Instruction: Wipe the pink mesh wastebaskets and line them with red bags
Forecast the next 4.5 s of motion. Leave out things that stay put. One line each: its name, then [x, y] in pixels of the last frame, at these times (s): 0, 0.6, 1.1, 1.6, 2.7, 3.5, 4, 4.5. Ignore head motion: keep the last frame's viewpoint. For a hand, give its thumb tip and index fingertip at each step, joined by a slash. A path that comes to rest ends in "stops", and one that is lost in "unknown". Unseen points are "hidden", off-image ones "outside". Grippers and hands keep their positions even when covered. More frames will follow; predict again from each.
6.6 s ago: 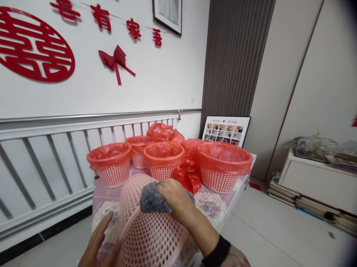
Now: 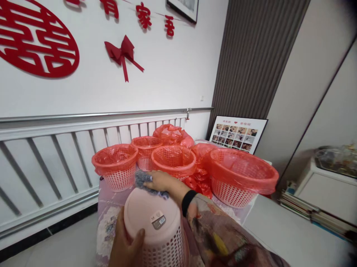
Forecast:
unlined pink mesh wastebasket: [155, 228] [153, 230] [157, 229] [160, 227] [136, 225] [133, 227] [137, 230] [136, 233]
grey fuzzy cleaning cloth: [147, 182] [162, 218] [176, 211] [188, 205] [169, 228] [162, 219] [169, 245] hidden
right hand: [142, 187]/[141, 181] [161, 220]/[157, 206] unknown

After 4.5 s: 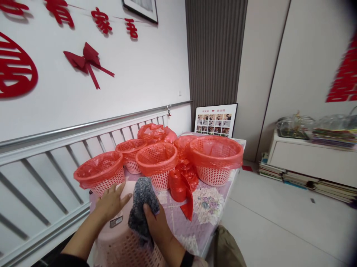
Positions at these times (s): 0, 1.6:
unlined pink mesh wastebasket: [126, 231] [118, 225]

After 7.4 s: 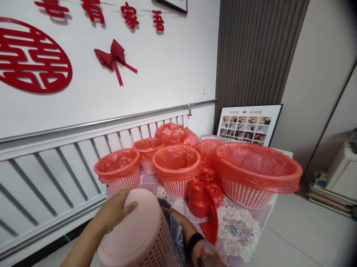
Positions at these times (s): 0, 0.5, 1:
unlined pink mesh wastebasket: [137, 234] [140, 234] [145, 231]
grey fuzzy cleaning cloth: hidden [184, 250] [209, 224]
left hand: [135, 201]/[130, 184] [141, 205]/[140, 186] [122, 208]/[109, 190]

